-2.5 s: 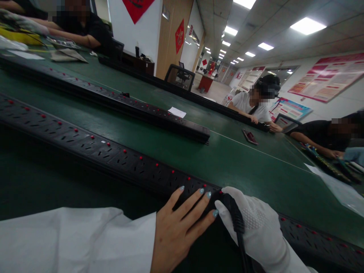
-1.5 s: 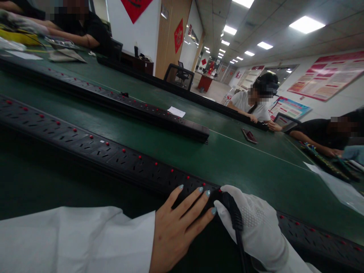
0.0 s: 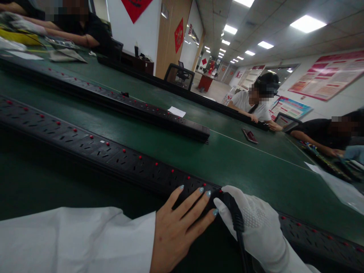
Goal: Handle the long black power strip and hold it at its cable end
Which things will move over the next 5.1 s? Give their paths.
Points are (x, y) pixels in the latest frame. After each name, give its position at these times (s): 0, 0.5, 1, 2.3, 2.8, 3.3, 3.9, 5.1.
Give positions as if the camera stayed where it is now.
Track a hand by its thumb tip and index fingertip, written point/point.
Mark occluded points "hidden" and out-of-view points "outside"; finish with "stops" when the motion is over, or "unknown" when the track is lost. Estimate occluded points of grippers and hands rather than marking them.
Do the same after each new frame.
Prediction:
black power plug with cable: (230, 206) (231, 205) (231, 206) (241, 208) (285, 214) (249, 199) (230, 205) (231, 204)
left hand: (199, 230)/(217, 212) (199, 229)/(217, 212) (198, 228)/(217, 212) (197, 230)/(217, 211) (198, 232)/(218, 213) (193, 237)/(218, 216) (193, 238)/(217, 215) (205, 222)/(217, 215)
right hand: (222, 201)/(227, 189) (222, 200)/(228, 190) (222, 201)/(227, 188) (227, 198)/(232, 197) (266, 199)/(262, 195) (234, 188)/(229, 188) (225, 199)/(223, 183) (226, 201)/(227, 185)

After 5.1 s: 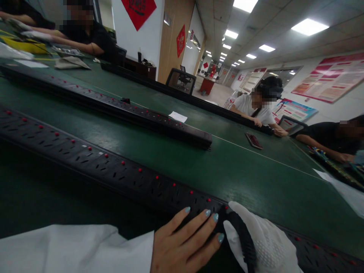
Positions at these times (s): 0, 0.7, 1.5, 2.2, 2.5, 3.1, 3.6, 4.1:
left hand: (208, 246)/(222, 238) (208, 253)/(222, 238) (208, 256)/(222, 239) (208, 253)/(222, 238) (208, 253)/(222, 238) (208, 254)/(222, 237) stops
right hand: (232, 221)/(232, 201) (232, 222)/(232, 202) (231, 222)/(233, 204) (228, 224)/(234, 203) (226, 227)/(233, 203) (227, 226)/(233, 203) (229, 223)/(232, 203) (228, 223)/(231, 202)

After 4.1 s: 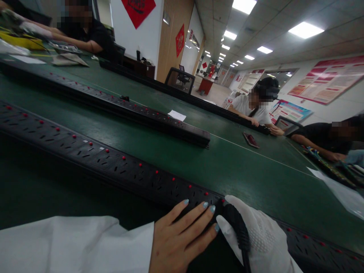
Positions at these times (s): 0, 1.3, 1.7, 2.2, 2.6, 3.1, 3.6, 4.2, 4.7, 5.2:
black power plug with cable: (233, 217) (232, 218) (232, 218) (232, 217) (232, 217) (233, 217) (235, 219) (244, 221) (240, 215) (235, 208)
left hand: (206, 245)/(219, 227) (206, 243)/(219, 227) (205, 243)/(219, 227) (204, 241)/(219, 227) (205, 242)/(219, 228) (204, 242)/(218, 228) (194, 253)/(219, 228) (194, 253)/(218, 227) (191, 252)/(219, 226) (191, 254)/(219, 227)
right hand: (225, 214)/(228, 195) (225, 214)/(227, 195) (224, 217)/(230, 197) (226, 213)/(227, 196) (223, 216)/(229, 198) (227, 210)/(229, 198) (222, 210)/(227, 204) (234, 212)/(236, 205) unknown

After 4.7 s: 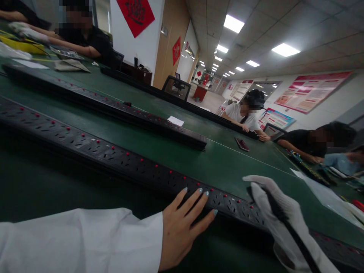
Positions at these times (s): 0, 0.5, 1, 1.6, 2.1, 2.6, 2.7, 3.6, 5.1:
black power plug with cable: (233, 201) (230, 195) (223, 193) (223, 197) (220, 201) (220, 200) (221, 200) (236, 207) (236, 207)
left hand: (194, 235)/(217, 211) (194, 237)/(217, 212) (195, 238)/(217, 212) (196, 237)/(217, 211) (200, 229)/(219, 213) (202, 223)/(216, 212) (200, 221)/(216, 209) (196, 226)/(217, 210) (197, 231)/(215, 210)

